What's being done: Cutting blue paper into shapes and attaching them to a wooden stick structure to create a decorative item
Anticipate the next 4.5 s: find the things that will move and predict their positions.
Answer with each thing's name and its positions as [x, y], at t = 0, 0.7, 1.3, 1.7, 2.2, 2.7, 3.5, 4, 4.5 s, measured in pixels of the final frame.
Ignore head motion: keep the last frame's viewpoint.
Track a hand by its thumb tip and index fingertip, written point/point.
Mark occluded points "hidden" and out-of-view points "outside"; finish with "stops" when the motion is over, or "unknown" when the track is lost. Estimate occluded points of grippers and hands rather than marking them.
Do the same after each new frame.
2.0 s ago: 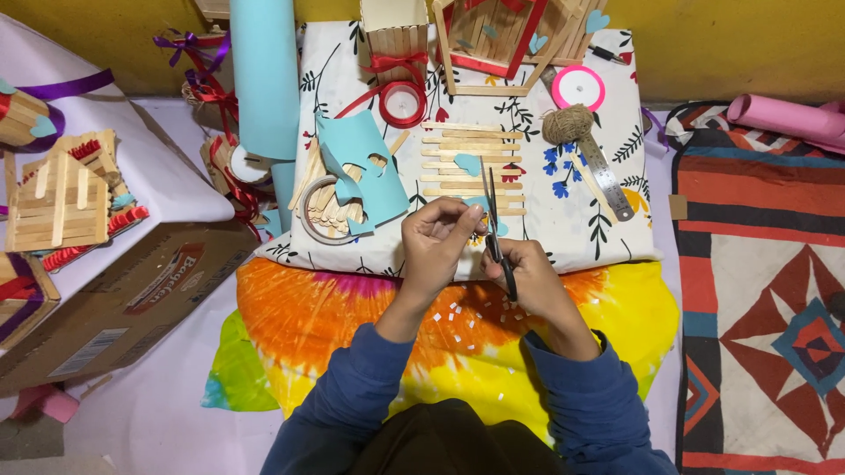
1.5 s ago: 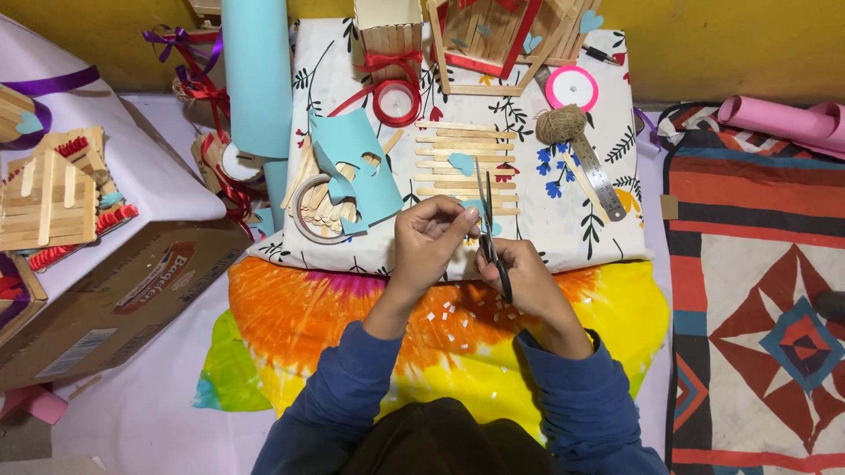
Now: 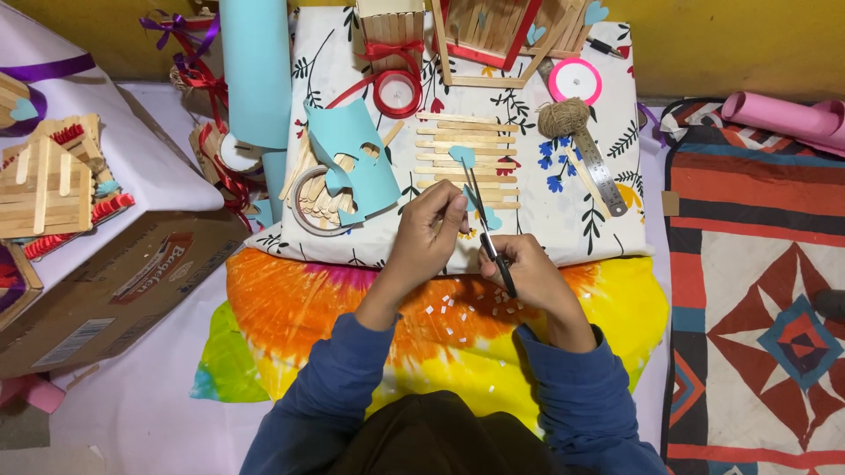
black-handled scissors: [485, 232] [484, 230] [479, 230] [479, 227] [477, 226] [476, 224] [549, 191] [544, 179] [544, 179]
small blue paper heart: [471, 198] [471, 199] [467, 205] [466, 199] [465, 200] [461, 194] [453, 183] [464, 198] [471, 197]
left hand: [461, 195]/[466, 220] [463, 198]/[464, 225] [458, 197]/[455, 224] [459, 192]/[463, 217] [459, 193]/[460, 219] [454, 186]/[456, 213] [444, 181]/[452, 178] [462, 199]/[461, 181] [464, 203]/[468, 189]
right hand: [475, 266]/[493, 279] [476, 268]/[495, 280] [474, 268]/[496, 282] [471, 262]/[491, 280] [466, 257]/[485, 279] [463, 245]/[489, 278] [563, 220]/[578, 214] [499, 199]/[501, 182] [470, 207]/[478, 196]

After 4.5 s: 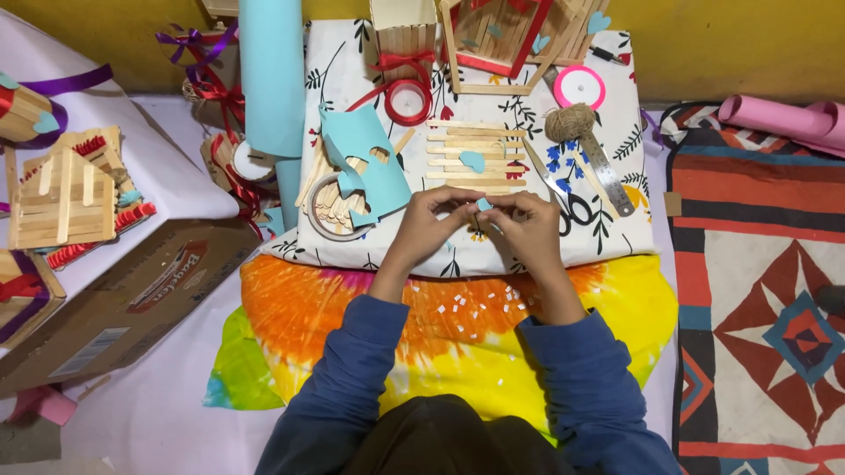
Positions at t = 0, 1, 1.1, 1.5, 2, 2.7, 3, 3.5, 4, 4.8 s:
small blue paper heart: [483, 205] [484, 199] [494, 192] [482, 199] [482, 203] [465, 194] [474, 195] [469, 193] [470, 200] [463, 196]
small blue paper heart: hidden hidden hidden hidden hidden [498, 188] [523, 176] [499, 176] hidden hidden
left hand: [477, 210]/[480, 196] [475, 206]/[475, 197] [476, 205]/[476, 196] [477, 206]/[480, 197] [478, 208]/[479, 201] [467, 204]/[468, 184] [472, 197]/[465, 194] [463, 192]/[460, 190] [463, 195]/[467, 189] [455, 193]/[453, 184]
right hand: [482, 214]/[490, 203] [491, 197]/[491, 207] [498, 189]/[498, 199] [487, 197]/[490, 196] [483, 200]/[489, 187] [500, 191]/[504, 187] [524, 178]/[523, 168] [499, 174]/[503, 168] [488, 183]/[492, 176] [471, 188]/[481, 189]

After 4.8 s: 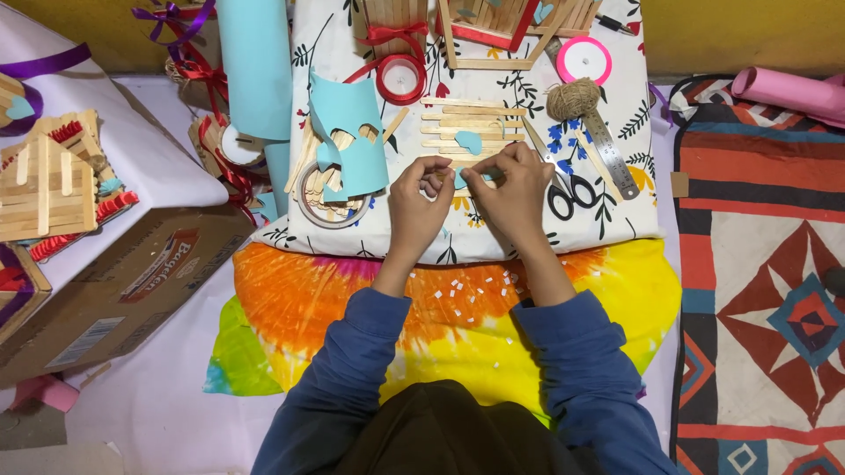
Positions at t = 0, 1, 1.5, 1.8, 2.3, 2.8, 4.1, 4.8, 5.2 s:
small blue paper heart: [459, 178] [459, 178] [459, 178] [459, 178] [459, 178] [457, 176] [454, 176] [446, 164] [449, 158]
small blue paper heart: hidden [489, 203] [488, 203] [491, 202] [495, 204] [490, 202] [466, 167] [456, 154] [468, 141]
left hand: [451, 175]/[448, 166] outside unknown
right hand: [468, 169]/[479, 170] [496, 213]/[501, 202] [494, 211]/[501, 200] [496, 209]/[504, 199] [491, 222]/[502, 204] [498, 214]/[499, 200] [468, 170]/[468, 164] [467, 160]/[469, 150] [474, 152]/[477, 136]

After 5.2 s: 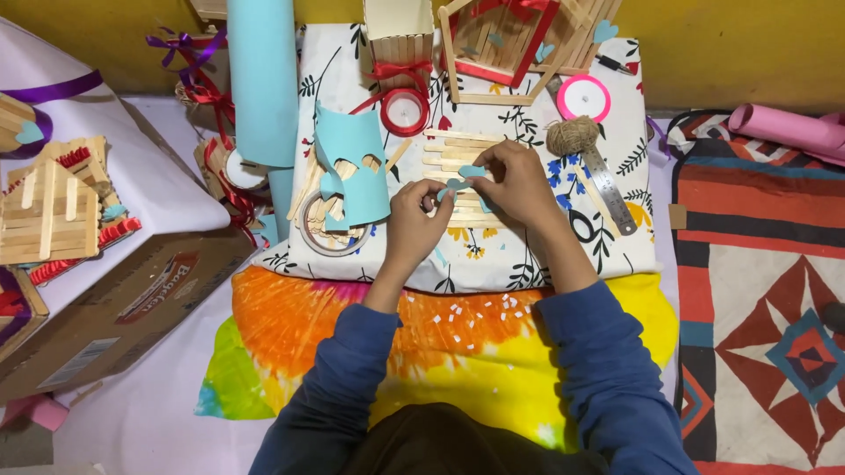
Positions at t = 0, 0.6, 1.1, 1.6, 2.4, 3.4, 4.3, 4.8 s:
small blue paper heart: [450, 189] [452, 186] [453, 174] [446, 167] [452, 174] [448, 180] [454, 175] [456, 165]
small blue paper heart: [469, 173] [493, 165] [490, 154] [475, 157] [477, 153] [460, 170] [464, 166] [472, 155]
left hand: [450, 195]/[447, 196] [449, 196]/[446, 197] [448, 183]/[447, 183] [442, 175]/[444, 176] [445, 178]/[446, 180] [449, 181]/[448, 180] [447, 177]/[448, 177] [432, 170]/[435, 157]
right hand: [474, 183]/[478, 167] [498, 171]/[500, 162] [499, 160]/[501, 147] [482, 163]/[480, 150] [483, 156]/[481, 144] [468, 177]/[466, 172] [459, 174]/[461, 169] [471, 167]/[480, 158]

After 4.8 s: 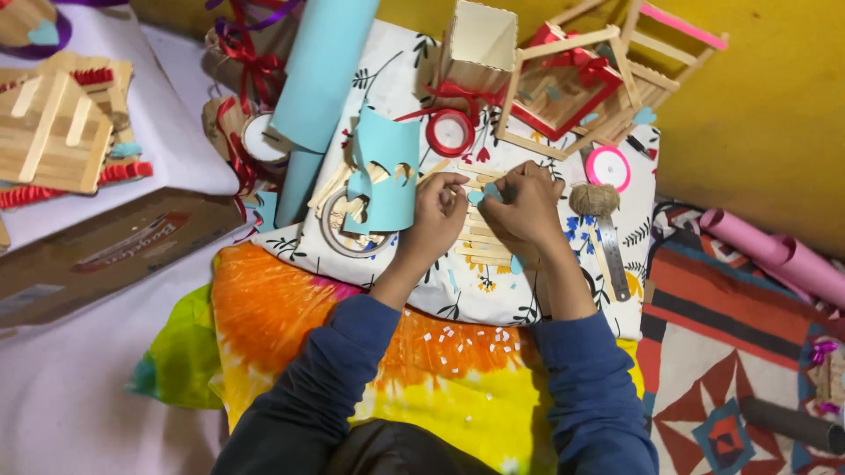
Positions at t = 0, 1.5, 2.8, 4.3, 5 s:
small blue paper heart: [477, 197] [514, 184] [502, 194] [515, 194] [514, 193]
small blue paper heart: [491, 190] [538, 190] [528, 192] stops
left hand: [462, 199]/[467, 186] [502, 194]/[497, 172] [490, 202]/[482, 180] [499, 200]/[498, 186] [505, 198]/[497, 186]
right hand: [488, 201]/[497, 194] [544, 194]/[541, 184] [528, 200]/[527, 190] [521, 200]/[515, 193] [508, 199]/[511, 194]

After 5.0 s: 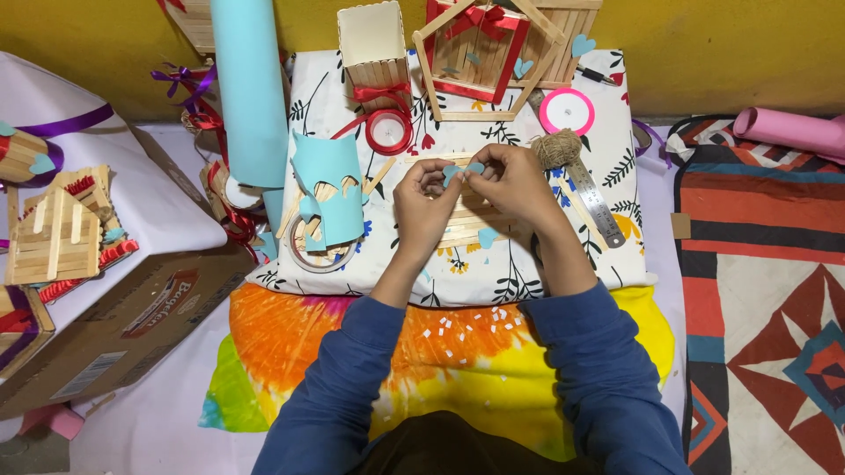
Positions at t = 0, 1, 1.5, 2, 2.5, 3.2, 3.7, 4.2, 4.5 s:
blue paper sheet with heart-shaped holes: [330, 190] [330, 190] [330, 190] [330, 190] [330, 190] [332, 187] [391, 192] [463, 132] [433, 161]
small blue paper heart: [450, 173] [430, 186] [430, 186] [430, 186] [430, 186] [430, 186] [430, 186] hidden hidden
small blue paper heart: [487, 237] [487, 237] [487, 237] [483, 237] [478, 231] [471, 222] stops
left hand: [459, 178]/[449, 169] [415, 202]/[416, 191] [415, 203]/[418, 192] [431, 214]/[436, 208] [455, 304]/[463, 294] [334, 215]/[301, 210] [361, 230]/[363, 228] [451, 259]/[433, 232] [428, 201]/[430, 208]
right hand: [468, 178]/[472, 172] [481, 178]/[491, 170] [500, 187]/[503, 176] [491, 240]/[491, 229] [548, 179]/[543, 168] [477, 205]/[476, 195] [424, 233]/[431, 202] [492, 158]/[490, 155] [479, 209]/[478, 197]

